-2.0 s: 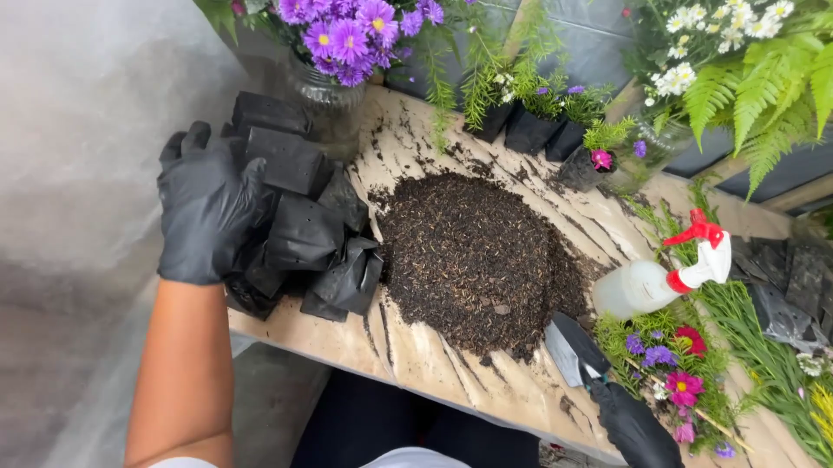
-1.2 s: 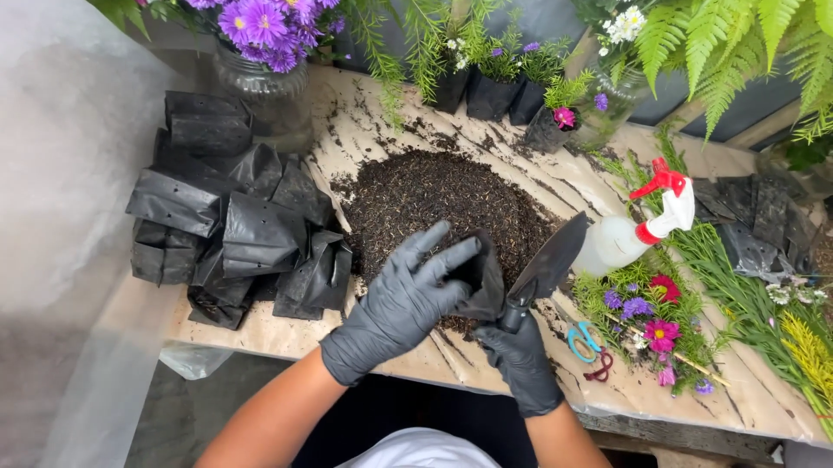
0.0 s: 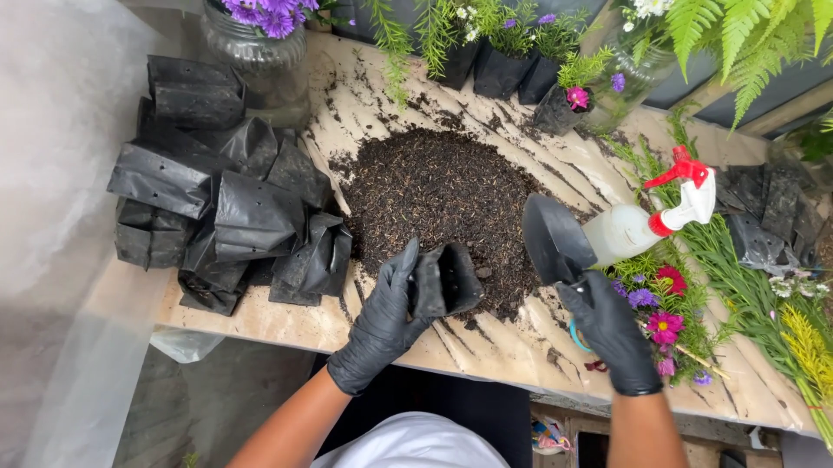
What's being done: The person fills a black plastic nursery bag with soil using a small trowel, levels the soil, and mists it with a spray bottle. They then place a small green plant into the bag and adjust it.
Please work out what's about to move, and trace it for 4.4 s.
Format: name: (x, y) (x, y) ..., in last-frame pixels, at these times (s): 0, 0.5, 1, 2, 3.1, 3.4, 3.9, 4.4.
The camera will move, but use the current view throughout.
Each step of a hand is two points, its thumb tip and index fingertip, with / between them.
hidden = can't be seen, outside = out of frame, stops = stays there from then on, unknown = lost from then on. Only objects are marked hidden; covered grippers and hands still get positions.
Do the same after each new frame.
black plastic nursery bag: (445, 281) (424, 288) (442, 281) (440, 275) (444, 283) (442, 281) (438, 281) (442, 275)
small metal garden trowel: (557, 242) (568, 293) (537, 273) (534, 250) (484, 259) (556, 238) (547, 261) (534, 258)
left hand: (438, 311)/(412, 239) (436, 312)/(401, 244) (450, 300)/(414, 233) (449, 288)/(409, 233) (452, 314)/(425, 241) stops
right hand: (554, 286)/(565, 282) (592, 313)/(608, 314) (556, 296)/(563, 280) (556, 275)/(563, 265) (518, 271)/(557, 268) (608, 263)/(637, 262) (568, 270)/(588, 296) (549, 280)/(565, 276)

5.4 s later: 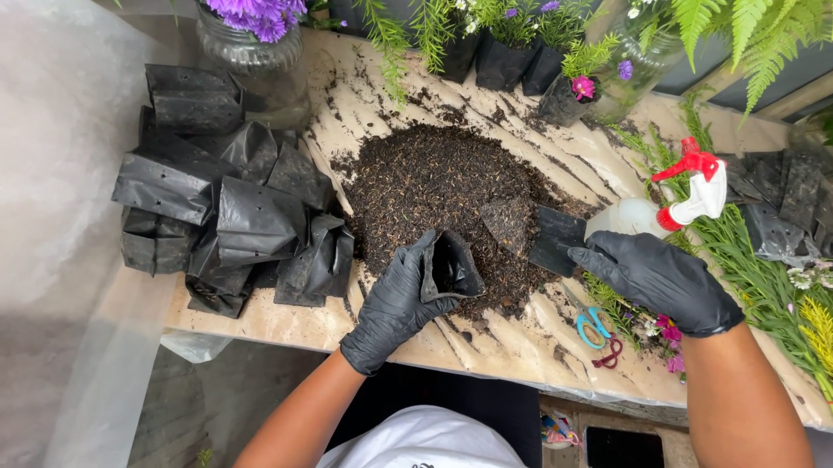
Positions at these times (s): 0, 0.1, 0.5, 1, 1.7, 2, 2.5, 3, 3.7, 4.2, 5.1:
black plastic nursery bag: (450, 268) (451, 269) (449, 273) (452, 272) (454, 273) (455, 273) (459, 271) (460, 268) (457, 281) (456, 287) (464, 283)
small metal garden trowel: (544, 235) (541, 241) (515, 258) (483, 243) (555, 237) (535, 238) (546, 234) (551, 238) (518, 255) (474, 273) (588, 218)
right hand: (579, 263)/(583, 252) (577, 266)/(583, 257) (551, 270)/(573, 256) (538, 232)/(569, 247) (576, 241)/(605, 266) (548, 243)/(564, 253) (570, 248)/(582, 259) (589, 258)/(592, 259) (554, 259)/(598, 252) (529, 267)/(549, 271) (619, 227)/(660, 235)

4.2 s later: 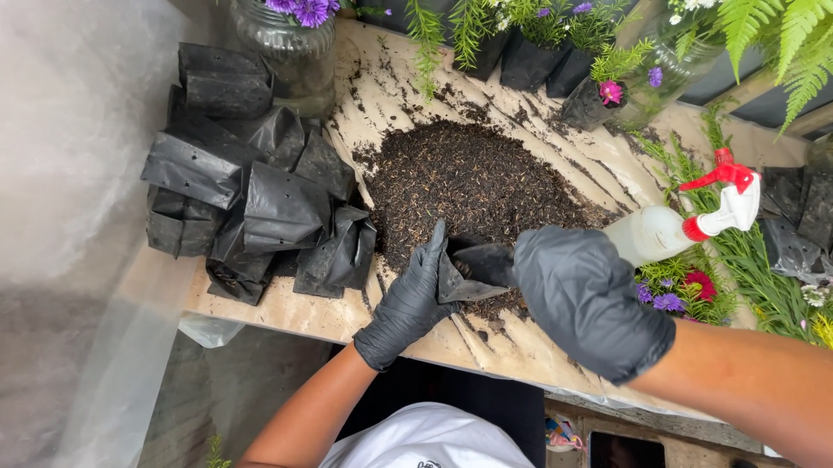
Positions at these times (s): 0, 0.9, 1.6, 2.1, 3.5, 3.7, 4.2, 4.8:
small metal garden trowel: (488, 263) (602, 215) (563, 233) (565, 234) (533, 249) (524, 246) (504, 252) (514, 257)
left hand: (462, 293)/(434, 222) (477, 303)/(443, 222) (475, 299)/(445, 215) (475, 298)/(445, 216) (474, 300)/(448, 218) (478, 299)/(452, 213) (476, 299)/(452, 217) (476, 299)/(453, 221)
right hand: (544, 259)/(564, 264) (633, 226)/(674, 236) (578, 239)/(602, 257) (575, 234)/(586, 254) (566, 249)/(582, 244) (545, 244)/(591, 247) (526, 261)/(565, 265) (552, 257)/(592, 263)

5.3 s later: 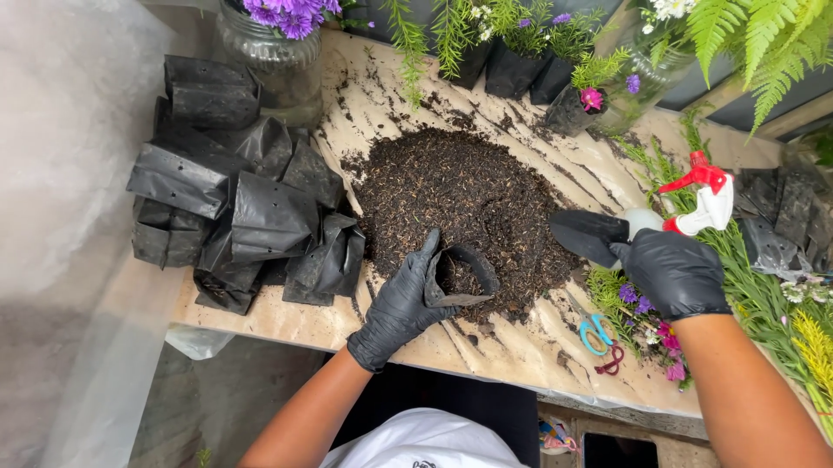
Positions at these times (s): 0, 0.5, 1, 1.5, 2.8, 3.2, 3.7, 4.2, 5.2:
small metal garden trowel: (590, 235) (558, 234) (540, 233) (533, 237) (547, 234) (517, 247) (494, 250) (489, 250) (526, 262)
right hand: (613, 247)/(641, 256) (573, 243)/(606, 259) (553, 236)/(577, 259) (551, 238)/(564, 261) (581, 250)/(569, 242) (544, 249)/(560, 251) (514, 239)/(536, 239) (527, 243)/(561, 252) (469, 309)/(469, 305)

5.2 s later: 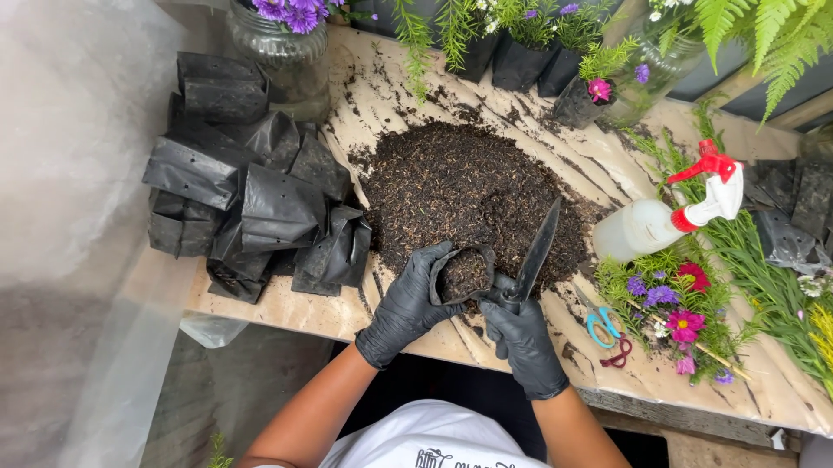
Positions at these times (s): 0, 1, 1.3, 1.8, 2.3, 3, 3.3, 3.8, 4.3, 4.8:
small metal garden trowel: (538, 252) (565, 261) (577, 247) (568, 248) (547, 232) (558, 222) (557, 225) (535, 259) (504, 257) (491, 252)
left hand: (470, 306)/(449, 237) (460, 317)/(439, 238) (462, 316)/(439, 239) (465, 316)/(444, 239) (466, 317)/(445, 238) (469, 310)/(442, 236) (470, 313)/(440, 233) (471, 307)/(445, 222) (467, 311)/(444, 219) (467, 308)/(438, 218)
right hand: (479, 299)/(479, 295) (568, 294)/(578, 269) (600, 274)/(627, 292) (587, 255)/(622, 280) (556, 235)/(590, 262) (585, 241)/(583, 247) (585, 240)/(587, 251) (563, 265)/(589, 281) (529, 258)/(557, 265) (517, 254)/(549, 246)

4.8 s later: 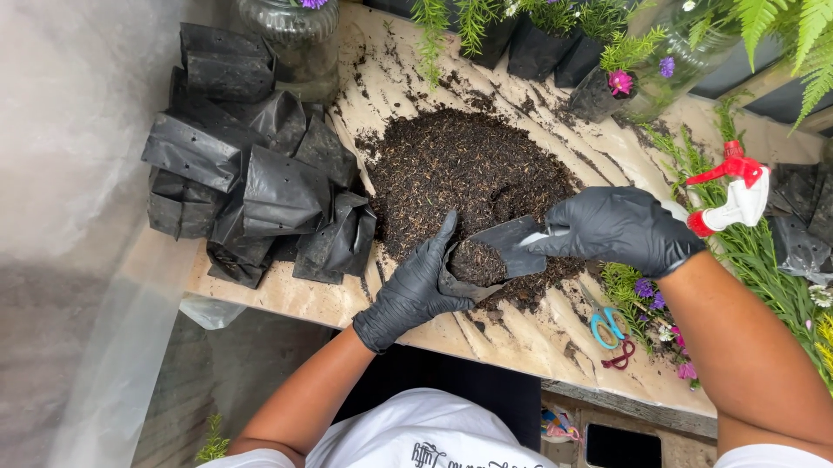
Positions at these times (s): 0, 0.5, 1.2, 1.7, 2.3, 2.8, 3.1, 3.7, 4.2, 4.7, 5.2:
small metal garden trowel: (505, 250) (509, 249) (503, 289) (507, 271) (538, 252) (548, 260) (610, 252) (574, 240) (590, 234) (581, 246) (573, 226)
left hand: (477, 306)/(452, 212) (477, 299)/(445, 213) (477, 309)/(445, 224) (476, 315)/(449, 230) stops
right hand: (532, 253)/(565, 246) (555, 253)/(591, 246) (561, 291)/(590, 288) (564, 281)/(571, 256) (566, 303)/(551, 282) (545, 319)/(557, 294) (633, 279)/(644, 294) (593, 252)/(617, 270) (619, 250)/(656, 264) (601, 252)/(628, 278) (617, 252)/(629, 245)

